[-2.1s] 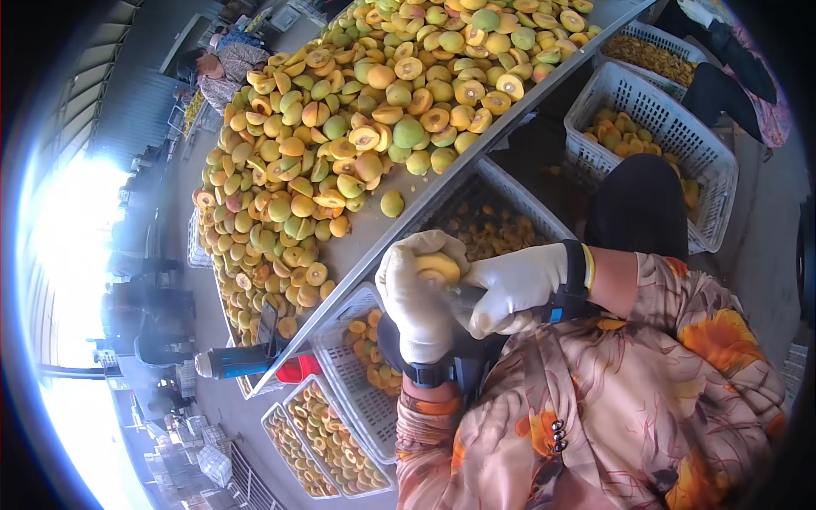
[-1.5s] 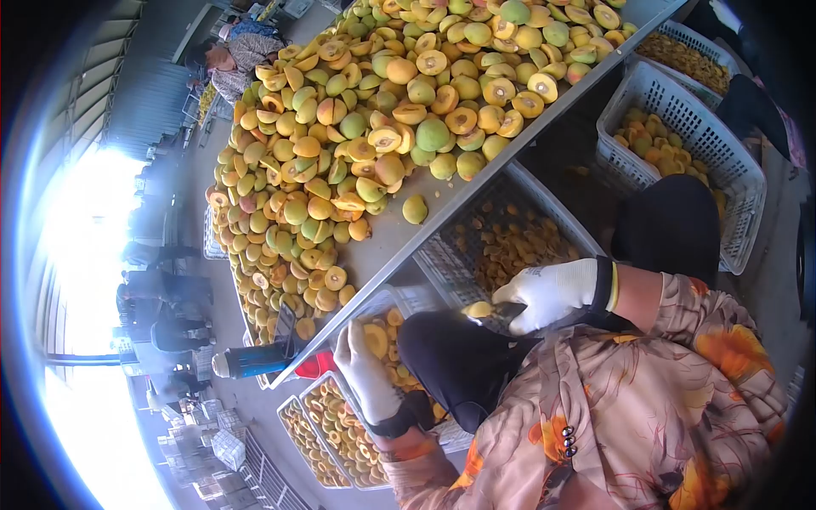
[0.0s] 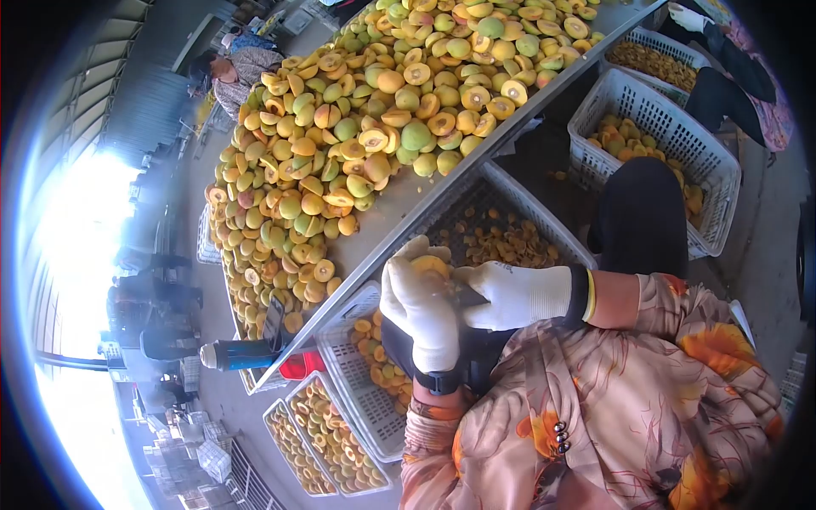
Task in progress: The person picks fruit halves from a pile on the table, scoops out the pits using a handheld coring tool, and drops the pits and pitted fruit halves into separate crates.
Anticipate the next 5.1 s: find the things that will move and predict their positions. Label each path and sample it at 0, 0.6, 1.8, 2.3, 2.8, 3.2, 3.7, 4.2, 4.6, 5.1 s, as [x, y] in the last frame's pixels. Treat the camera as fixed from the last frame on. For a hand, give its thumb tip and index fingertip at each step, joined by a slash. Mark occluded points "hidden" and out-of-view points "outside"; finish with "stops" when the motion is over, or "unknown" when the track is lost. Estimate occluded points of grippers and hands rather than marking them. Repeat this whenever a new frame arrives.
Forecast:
metal coring tool: [464, 292] [460, 280] [495, 272] [455, 235] [450, 284] [449, 290] [447, 271] [441, 272] [440, 279] [455, 274]
yellow peach half: hidden hidden [356, 179] [379, 219] [417, 266] [414, 267] [411, 257] [408, 243] [419, 255] [438, 249]
left hand: [389, 260]/[421, 244] [387, 257]/[416, 237] [374, 183]/[343, 169] [388, 240]/[367, 202] [386, 281]/[390, 245] [395, 278]/[387, 251] [380, 265]/[389, 244] [380, 243]/[390, 223] [385, 244]/[416, 230] [412, 232]/[439, 220]
right hand: [460, 316]/[449, 293] [457, 302]/[454, 280] [505, 279]/[506, 267] [465, 255]/[464, 234] [451, 298]/[454, 280] [440, 305]/[441, 286] [451, 276]/[456, 260] [431, 288]/[430, 277] [442, 311]/[460, 310] [465, 310]/[484, 303]

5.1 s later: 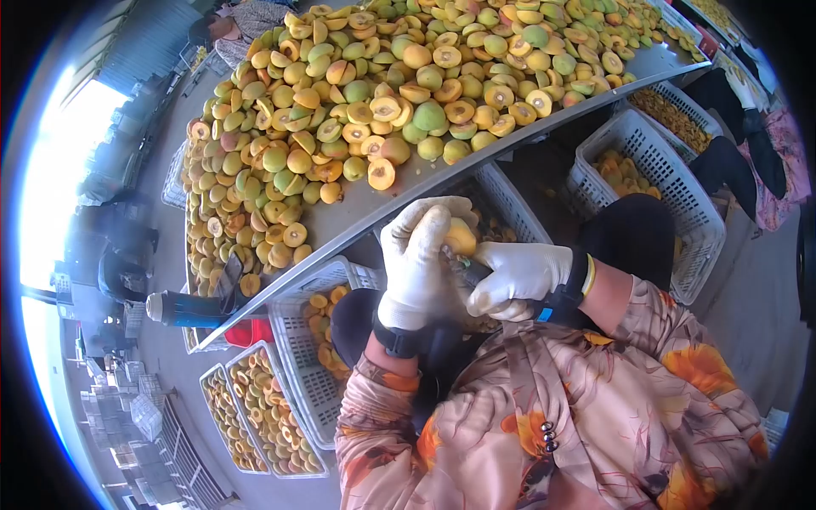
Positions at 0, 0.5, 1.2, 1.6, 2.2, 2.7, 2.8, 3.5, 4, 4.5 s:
metal coring tool: [467, 268] [485, 280] [471, 262] [468, 223] [461, 278] [487, 289] [488, 286] [480, 262] [491, 267] [429, 297]
orange peach half: [381, 175] [381, 175] [381, 175] [387, 177] [441, 246] [470, 252] [444, 245] hidden hidden hidden
yellow peach half: hidden hidden hidden hidden hidden hidden hidden [355, 110] [349, 171] [400, 278]
left hand: [437, 212]/[461, 206] [434, 214]/[469, 210] [355, 207]/[329, 193] [392, 170]/[385, 170] [407, 226]/[432, 216] [435, 220]/[476, 219] [399, 219]/[449, 216] [363, 115]/[340, 103] [349, 165]/[356, 155] [362, 265]/[388, 250]
right hand: [470, 308]/[492, 304] [500, 325]/[511, 322] [480, 271]/[481, 260] [473, 243]/[479, 231] [448, 301]/[449, 279] [502, 331]/[511, 329] [512, 333]/[509, 330] [499, 274]/[499, 266] [502, 274]/[499, 261] [430, 314]/[435, 299]

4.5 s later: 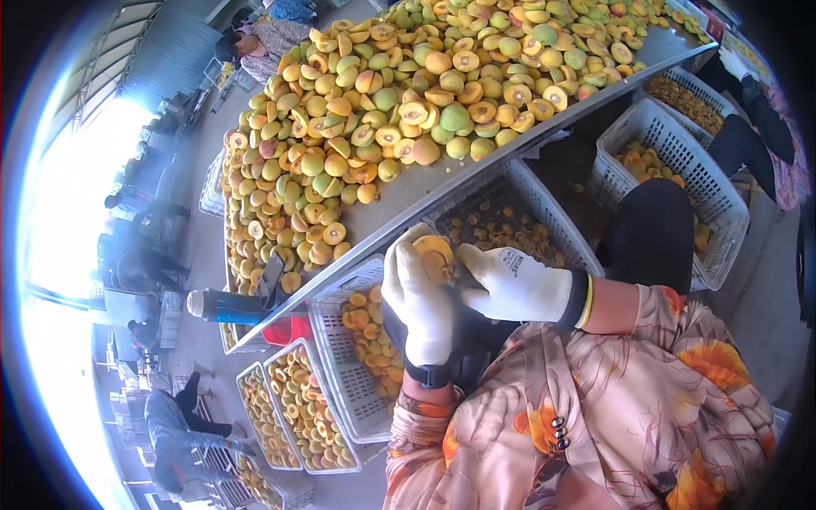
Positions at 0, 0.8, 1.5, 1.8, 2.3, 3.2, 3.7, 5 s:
metal coring tool: [459, 274] [497, 259] [510, 265] [511, 271] [485, 209] [478, 276] [485, 269] [510, 232]
yellow peach half: [432, 256] [479, 225] hidden hidden hidden hidden hidden hidden
yellow peach half: [413, 113] [413, 113] [413, 113] [412, 112] [427, 180] [451, 246] [463, 237] hidden
left hand: [398, 244]/[420, 233] [460, 206]/[472, 204] [367, 214]/[345, 199] [418, 121]/[400, 96] [429, 179]/[426, 162] [416, 234]/[436, 217] [433, 217]/[462, 210] [444, 156]/[428, 135]
right hand: [460, 289]/[464, 277] [501, 290]/[503, 286] [522, 275]/[520, 265] [524, 276]/[528, 274] [491, 229]/[492, 213] [471, 307]/[462, 281] [491, 301]/[494, 295] [515, 240]/[518, 231]

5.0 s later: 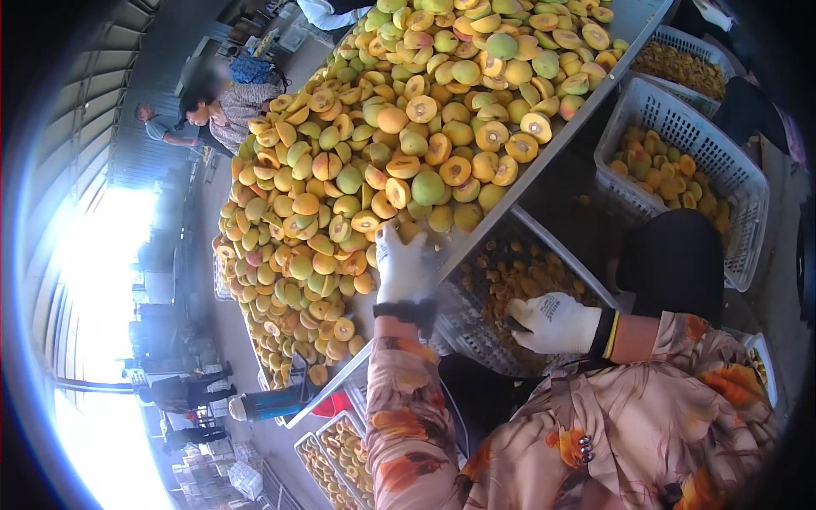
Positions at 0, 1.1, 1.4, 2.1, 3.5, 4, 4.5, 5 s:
metal coring tool: [511, 323] [478, 409] [486, 393] [494, 406] [507, 335] [465, 342] [479, 392] [490, 398]
blushed peach half: [408, 232] [445, 390] [450, 373] [474, 375] hidden hidden hidden hidden
orange peach half: hidden hidden hidden hidden [361, 266] [396, 316] [449, 380] [458, 385]
left hand: [425, 244]/[403, 221] [408, 405]/[424, 375] [408, 386]/[435, 359] [437, 385]/[476, 349] [367, 267]/[354, 261] [388, 313]/[393, 297] [410, 386]/[431, 355] [411, 385]/[449, 350]
right hand: [517, 332]/[520, 318] [474, 430]/[465, 406] [488, 416]/[476, 392] [517, 440]/[529, 425] [511, 346]/[513, 333] [474, 365]/[473, 341] [480, 409]/[480, 389] [504, 436]/[506, 427]

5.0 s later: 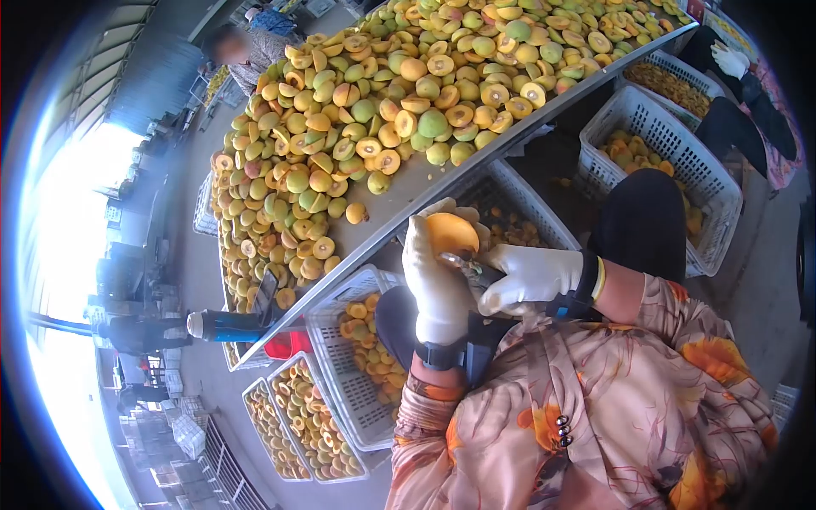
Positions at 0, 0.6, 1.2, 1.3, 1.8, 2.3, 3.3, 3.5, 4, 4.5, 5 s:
metal coring tool: [476, 270] [494, 268] [478, 226] [463, 223] [476, 264] [467, 275] [470, 277] [473, 272] [479, 267] [472, 266] [482, 240]
small yellow-green peach half: [379, 182] [379, 182] [395, 191] [410, 198] [452, 241] [442, 257] [449, 251] [451, 244] [460, 246] [426, 252] hidden
left hand: [409, 221]/[445, 208] [338, 252]/[328, 251] [386, 188]/[386, 175] [393, 200]/[398, 178] [424, 234]/[438, 214] [404, 242]/[431, 229] [419, 228]/[448, 226] [415, 226]/[453, 224] [438, 222]/[470, 226] [397, 232]/[432, 229] [343, 247]/[335, 243]
right hand: [487, 314]/[488, 310] [508, 276]/[507, 264] [487, 245]/[491, 230] [471, 243]/[476, 227] [473, 277]/[471, 268] [473, 301]/[465, 285] [483, 317]/[499, 313] [489, 311]/[501, 306] [495, 304]/[508, 292] [502, 305]/[510, 299] [492, 250]/[499, 237]

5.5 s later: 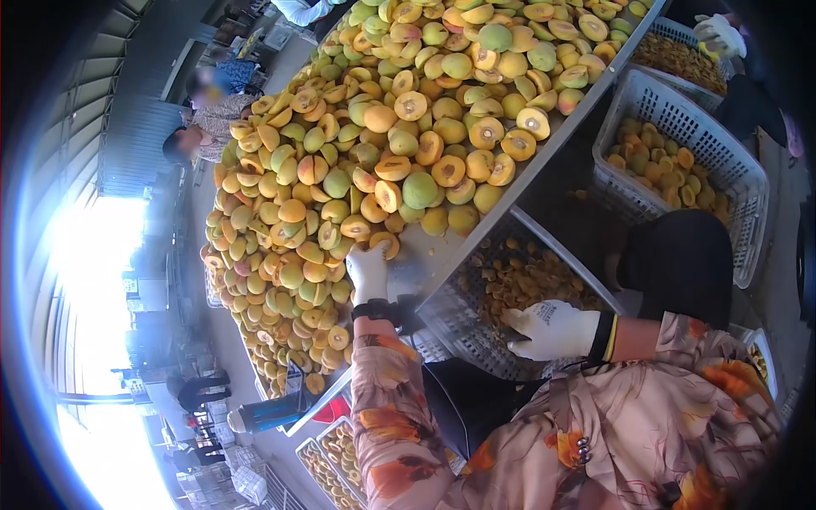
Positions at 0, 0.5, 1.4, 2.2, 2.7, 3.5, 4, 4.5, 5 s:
metal coring tool: [510, 331] [473, 372] [479, 410] [490, 396] [490, 397] [487, 387] [494, 400] [504, 355] [498, 354]
orange peach half: [384, 245] [429, 370] [442, 413] [456, 399] [455, 396] [459, 387] [472, 392] [393, 410] [401, 450]
left hand: [387, 239]/[377, 246] [416, 367]/[421, 335] [402, 414]/[424, 377] [424, 400]/[443, 372] [421, 392]/[440, 368] [425, 380]/[450, 358] [437, 384]/[471, 363] [342, 420]/[377, 381] [381, 436]/[378, 434]
right hand: [514, 346]/[519, 327] [483, 394]/[470, 363] [481, 433]/[466, 410] [495, 418]/[485, 398] [496, 411]/[489, 391] [494, 412]/[479, 392] [508, 434]/[514, 429] [525, 373]/[522, 349] [517, 365]/[515, 348]

